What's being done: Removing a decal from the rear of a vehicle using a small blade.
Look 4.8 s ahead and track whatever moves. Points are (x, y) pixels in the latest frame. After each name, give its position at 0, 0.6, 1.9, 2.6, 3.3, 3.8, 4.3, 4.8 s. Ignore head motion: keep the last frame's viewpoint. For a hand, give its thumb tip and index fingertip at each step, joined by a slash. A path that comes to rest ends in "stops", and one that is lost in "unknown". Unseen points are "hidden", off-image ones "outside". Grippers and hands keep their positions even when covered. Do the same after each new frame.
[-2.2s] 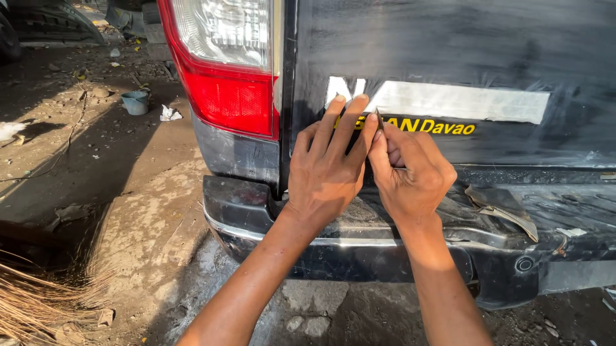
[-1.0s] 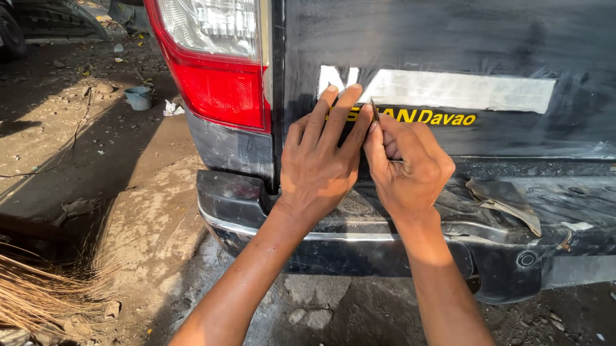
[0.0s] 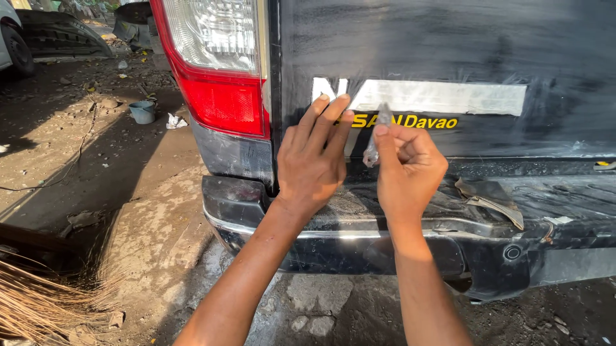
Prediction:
small metal blade: (381, 125) (360, 124) (356, 123) (356, 123) (355, 123) (350, 128) (345, 132) (390, 127)
right hand: (381, 128)/(383, 131) (360, 130)/(359, 132) (348, 131)/(350, 134) (351, 132)/(354, 134) (352, 130)/(354, 135) (349, 135)/(350, 140) (344, 136)/(343, 137) (389, 134)/(392, 137)

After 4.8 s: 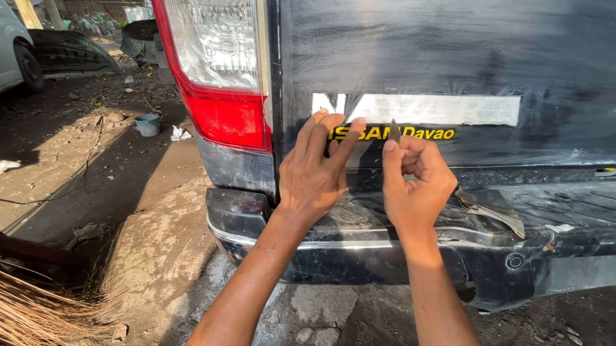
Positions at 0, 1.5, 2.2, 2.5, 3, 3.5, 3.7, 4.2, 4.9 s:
small metal blade: (394, 135) (374, 143) (370, 141) (368, 142) (365, 142) (363, 142) stops
left hand: (334, 147)/(361, 120) (338, 151)/(364, 122) (340, 153)/(361, 124) (344, 156)/(360, 125) (342, 155)/(357, 126) (346, 163)/(357, 129) (346, 161)/(357, 130) (348, 165)/(351, 135) (340, 154)/(352, 126)
right hand: (393, 141)/(396, 144) (379, 135)/(374, 140) (376, 133)/(371, 141) (376, 135)/(370, 140) (374, 135)/(367, 141) (371, 134)/(366, 142) stops

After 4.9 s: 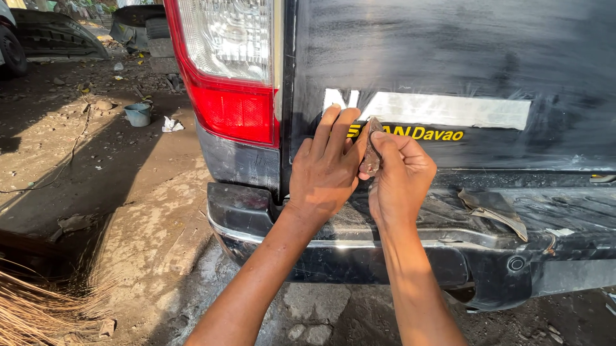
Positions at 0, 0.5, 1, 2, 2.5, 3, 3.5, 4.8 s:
small metal blade: (372, 141) (372, 142) (373, 142) (372, 142) (375, 142) (383, 133) (382, 131) (389, 137)
left hand: (350, 151)/(366, 123) (357, 166)/(364, 133) (357, 157)/(366, 126) (359, 165)/(362, 134) (358, 158)/(366, 129) (354, 153)/(378, 120) (352, 151)/(374, 120) (352, 156)/(370, 120)
right hand: (382, 134)/(376, 140) (379, 138)/(374, 141) (382, 135)/(375, 140) (380, 135)/(374, 140) (382, 135)/(376, 141) (384, 137)/(387, 135) (382, 134)/(381, 137) (392, 142)/(392, 151)

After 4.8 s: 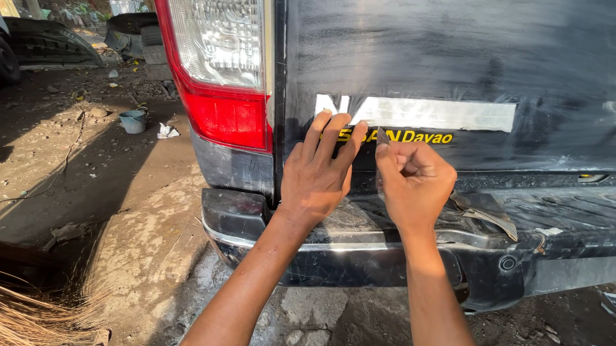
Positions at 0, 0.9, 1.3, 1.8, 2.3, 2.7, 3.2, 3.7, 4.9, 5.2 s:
small metal blade: (382, 139) (407, 127) (416, 123) (390, 137) (375, 137) (372, 136) (372, 135) (380, 134) (417, 131) (416, 130)
left hand: (347, 159)/(362, 123) (374, 121)/(370, 111) (379, 133)/(387, 108) (367, 153)/(376, 120) (360, 151)/(368, 121) (360, 156)/(366, 123) (360, 153)/(366, 123) (357, 157)/(370, 127) (345, 142)/(349, 128) (367, 147)/(379, 109)
right hand: (385, 144)/(385, 153) (410, 132)/(411, 136) (417, 127)/(420, 131) (390, 143)/(399, 140) (372, 144)/(381, 139) (370, 140)/(377, 140) (371, 139)/(378, 142) (383, 142)/(388, 137) (423, 136)/(422, 135) (420, 136)/(424, 136)

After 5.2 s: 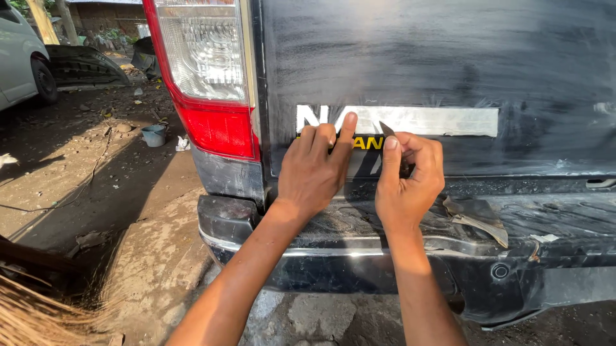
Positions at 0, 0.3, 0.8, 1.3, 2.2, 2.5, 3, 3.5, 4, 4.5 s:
small metal blade: (388, 132) (393, 131) (386, 130) (356, 129) (346, 127) (345, 128) (345, 130) (346, 132) stops
left hand: (345, 149)/(351, 113) (350, 150)/(350, 119) (337, 154)/(351, 125) (334, 163)/(346, 127) (328, 163)/(341, 128) (327, 164)/(340, 128) (328, 165)/(333, 131) stops
right hand: (392, 137)/(396, 137) (397, 138)/(400, 138) (384, 138)/(393, 135) (358, 136)/(364, 128) (345, 136)/(352, 125) (345, 138)/(351, 125) (348, 138)/(353, 128) (348, 139)/(352, 133) stops

